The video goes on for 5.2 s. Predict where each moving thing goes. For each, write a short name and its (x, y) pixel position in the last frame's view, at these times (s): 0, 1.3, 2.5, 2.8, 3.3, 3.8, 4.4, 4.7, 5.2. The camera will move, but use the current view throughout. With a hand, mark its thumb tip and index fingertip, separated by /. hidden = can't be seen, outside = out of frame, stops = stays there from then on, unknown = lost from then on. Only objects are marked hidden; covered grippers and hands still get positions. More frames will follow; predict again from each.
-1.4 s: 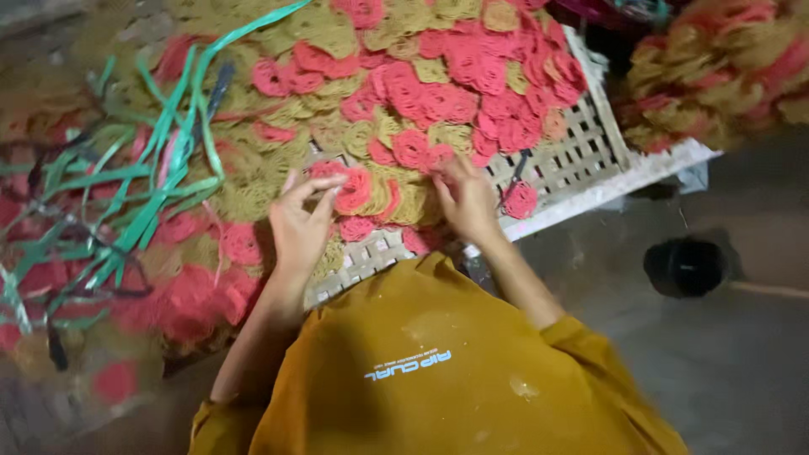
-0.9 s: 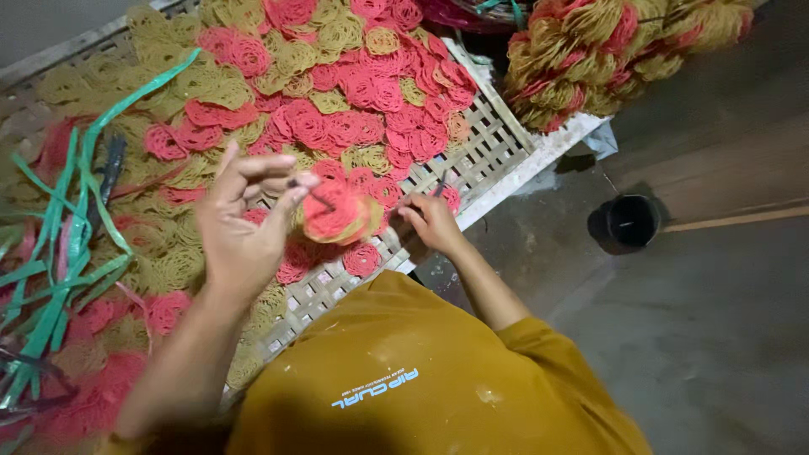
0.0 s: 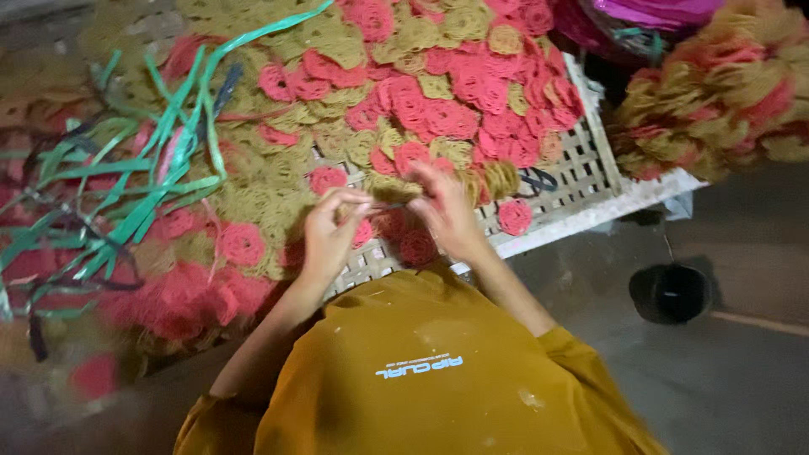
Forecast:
black string threaded with crackers: (478, 185) (471, 184) (472, 184) (472, 183) (488, 179) (495, 179) (494, 179) (476, 182) (477, 183)
yellow round cracker: hidden (376, 194) (382, 197) (390, 194) (415, 198) (431, 199) hidden hidden hidden
left hand: (365, 209)/(366, 204) (363, 194)/(370, 177) (369, 195)/(378, 181) (381, 205)/(386, 192) (401, 196)/(394, 190) (419, 182)/(406, 178) (387, 187)/(383, 185) (370, 192)/(367, 178) (380, 200)/(382, 183)
right hand: (428, 199)/(425, 172) (393, 201)/(397, 196) (389, 207)/(390, 198) (394, 198)/(396, 186) (438, 196)/(433, 188) (452, 191)/(447, 176) (435, 190)/(435, 180) (404, 200)/(408, 195) (399, 197)/(408, 192)

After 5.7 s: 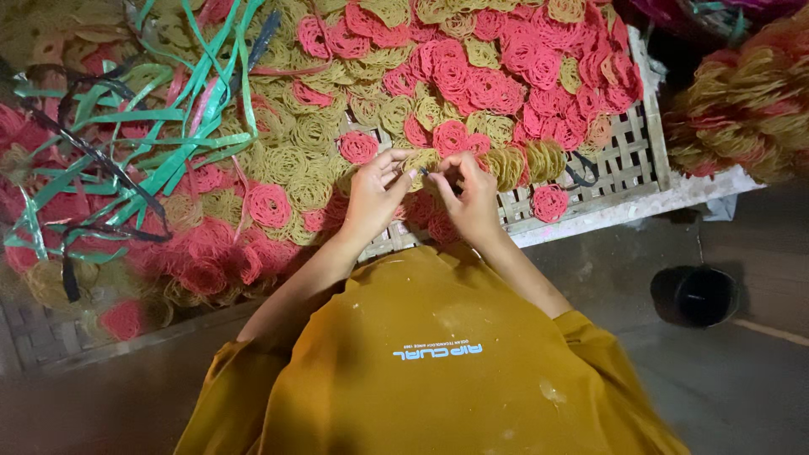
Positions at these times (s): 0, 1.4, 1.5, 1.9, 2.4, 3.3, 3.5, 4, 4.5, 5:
black string threaded with crackers: (518, 164) (534, 161) (536, 161) (522, 163) (521, 164) (535, 161) (525, 164) (521, 164) (532, 162) (532, 161)
yellow round cracker: (420, 167) (462, 181) (463, 180) hidden hidden hidden hidden hidden hidden hidden
yellow round cracker: hidden hidden hidden (407, 156) (433, 164) hidden hidden hidden hidden hidden
yellow round cracker: hidden hidden hidden hidden hidden hidden (405, 121) (420, 147) (458, 179) (458, 179)
left hand: (414, 173)/(415, 154) (434, 147)/(430, 133) (415, 155)/(399, 131) (409, 155)/(411, 140) (422, 167)/(433, 154) (387, 112)/(406, 98) (391, 121)/(400, 110) (407, 152)/(409, 135) (439, 161)/(454, 147) (413, 161)/(424, 137)
right hand: (434, 173)/(444, 168) (464, 161)/(463, 159) (470, 161)/(468, 159) (444, 169)/(448, 167) (439, 172)/(446, 171) (467, 167)/(461, 158) (448, 163)/(447, 159) (438, 160)/(443, 160) (476, 157)/(479, 138) (479, 153)/(463, 151)

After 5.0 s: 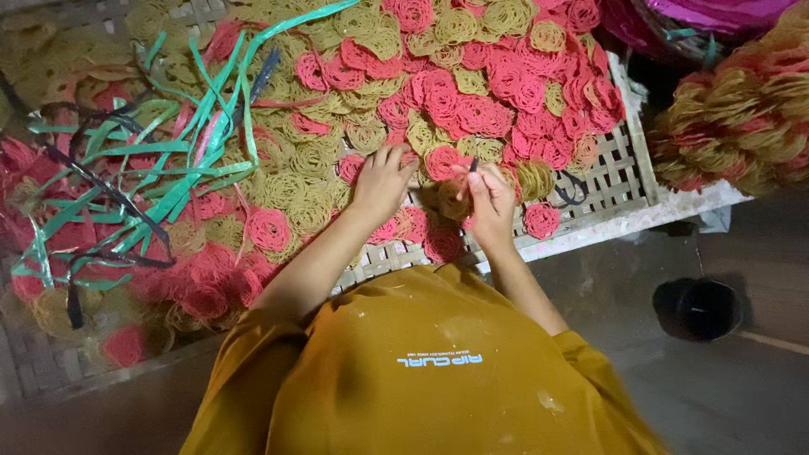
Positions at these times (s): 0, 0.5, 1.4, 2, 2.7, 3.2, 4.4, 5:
yellow round cracker: hidden (409, 155) (425, 172) (432, 179) (451, 196) (449, 198) hidden hidden
yellow round cracker: hidden hidden hidden hidden hidden hidden (413, 180) (446, 196)
left hand: (410, 182)/(420, 160) (403, 152)/(402, 154) (415, 178)/(424, 164) (420, 184)/(431, 170) (416, 169)/(426, 157) (369, 189)/(376, 177) (406, 183)/(413, 168) (400, 187)/(387, 159)
right hand: (473, 174)/(458, 172) (449, 185)/(446, 175) (438, 182)/(445, 183) (439, 183)/(442, 189) (465, 184)/(459, 177) (456, 186)/(453, 182) (424, 184)/(428, 180) (463, 180)/(456, 181)

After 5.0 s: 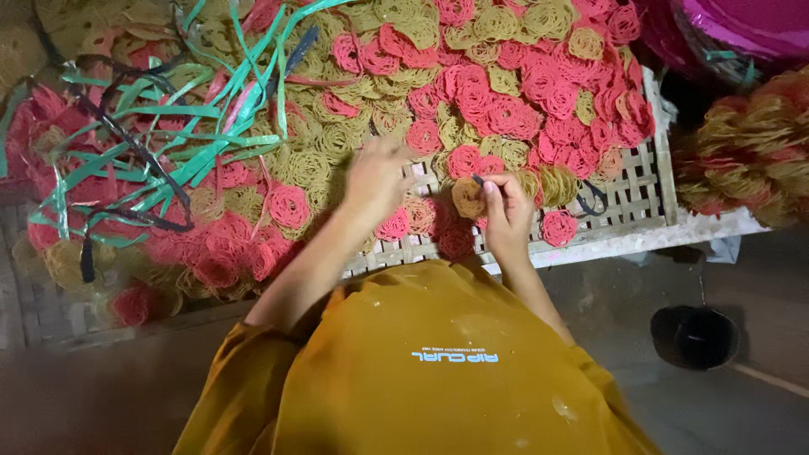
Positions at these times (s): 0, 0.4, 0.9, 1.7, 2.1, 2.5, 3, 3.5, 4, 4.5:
yellow round cracker: hidden (391, 183) (421, 179) (428, 182) (438, 184) (450, 190) (458, 200) hidden hidden hidden
yellow round cracker: hidden hidden hidden hidden hidden hidden hidden (351, 130) (428, 174) (467, 201)
left hand: (422, 183)/(412, 154) (386, 181)/(386, 170) (409, 182)/(413, 169) (419, 186)/(425, 173) (425, 190)/(437, 176) (435, 184)/(437, 175) (393, 154)/(399, 131) (344, 144)/(342, 125) (416, 181)/(422, 167) (458, 184)/(464, 179)
right hand: (487, 183)/(479, 183) (447, 188)/(445, 185) (438, 191)/(442, 189) (437, 196)/(442, 192) (441, 192)/(445, 189) (464, 196)/(460, 185) (467, 183)/(464, 182) (450, 187)/(448, 186) (442, 185)/(446, 183) (487, 186)/(489, 171)

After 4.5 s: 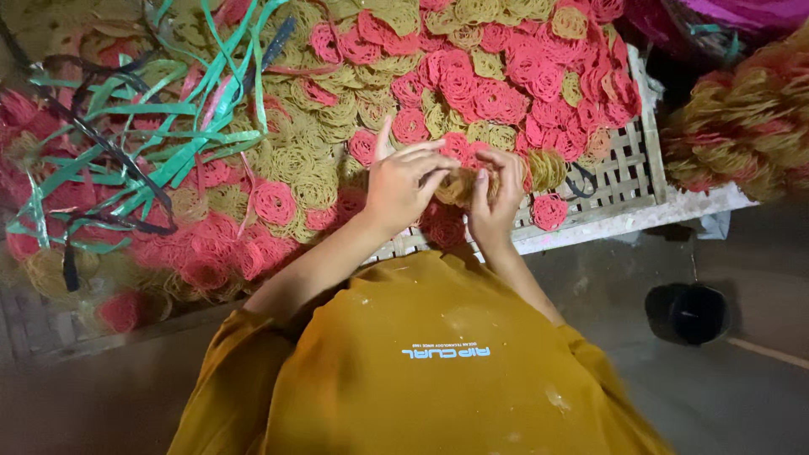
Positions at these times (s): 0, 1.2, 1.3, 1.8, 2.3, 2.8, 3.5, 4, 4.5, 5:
black string threaded with crackers: (533, 171) (520, 171) (520, 171) (520, 174) (532, 171) (536, 172) (521, 174) (522, 175) (533, 177) (514, 182)
red round cracker: hidden (406, 162) (408, 162) (422, 166) (446, 185) (455, 192) hidden hidden hidden hidden
red round cracker: (454, 147) (454, 147) (454, 147) (454, 147) (454, 147) (454, 147) (410, 146) (431, 155) (450, 189) hidden
left hand: (445, 170)/(451, 165) (395, 159)/(402, 140) (399, 159)/(406, 140) (409, 169)/(421, 155) (447, 168)/(448, 158) (459, 152)/(450, 127) (401, 143)/(410, 126) (414, 165)/(427, 145) (433, 170)/(444, 160) (443, 205)/(446, 172)
right hand: (475, 171)/(476, 156) (427, 171)/(430, 169) (428, 171)/(432, 171) (429, 172)/(434, 173) (468, 174)/(467, 161) (479, 168)/(477, 165) (429, 162)/(431, 163) (432, 161)/(433, 166) (472, 169)/(474, 155) (429, 198)/(426, 192)

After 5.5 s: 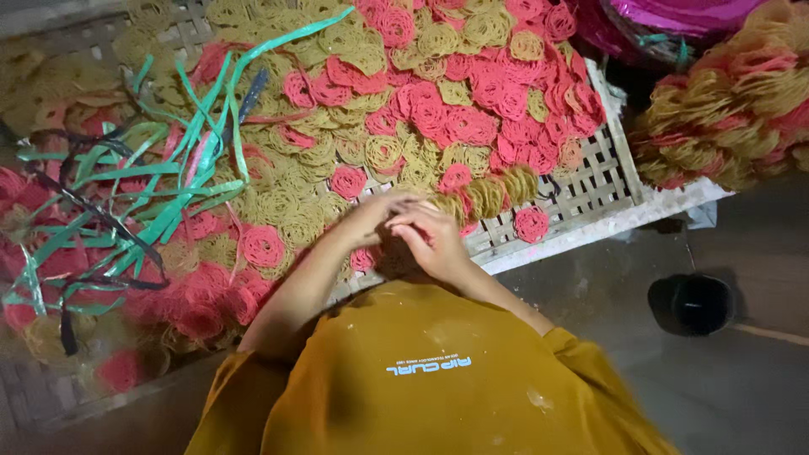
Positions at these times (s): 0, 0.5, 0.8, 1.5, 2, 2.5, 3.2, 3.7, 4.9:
black string threaded with crackers: (487, 196) (491, 190) (491, 188) (491, 187) (499, 184) (487, 185) stops
yellow round cracker: hidden (368, 149) (379, 177) (413, 215) (419, 210) (410, 221) hidden hidden hidden
yellow round cracker: hidden hidden hidden hidden (401, 189) (381, 186) (407, 214) (413, 222) (411, 223)
left hand: (405, 193)/(408, 169) (375, 156)/(380, 149) (373, 180)/(379, 164) (404, 188)/(418, 177) (392, 202)/(393, 175) (386, 194)/(381, 169) (404, 196)/(410, 190) (409, 177)/(407, 156) (390, 194)/(397, 177)
right hand: (402, 228)/(398, 223) (416, 200)/(415, 200) (405, 188)/(409, 188) (430, 192)/(427, 178) (441, 188)/(438, 185) (408, 193)/(414, 193) (432, 197)/(426, 186) (439, 196)/(436, 196) (405, 186)/(410, 194)

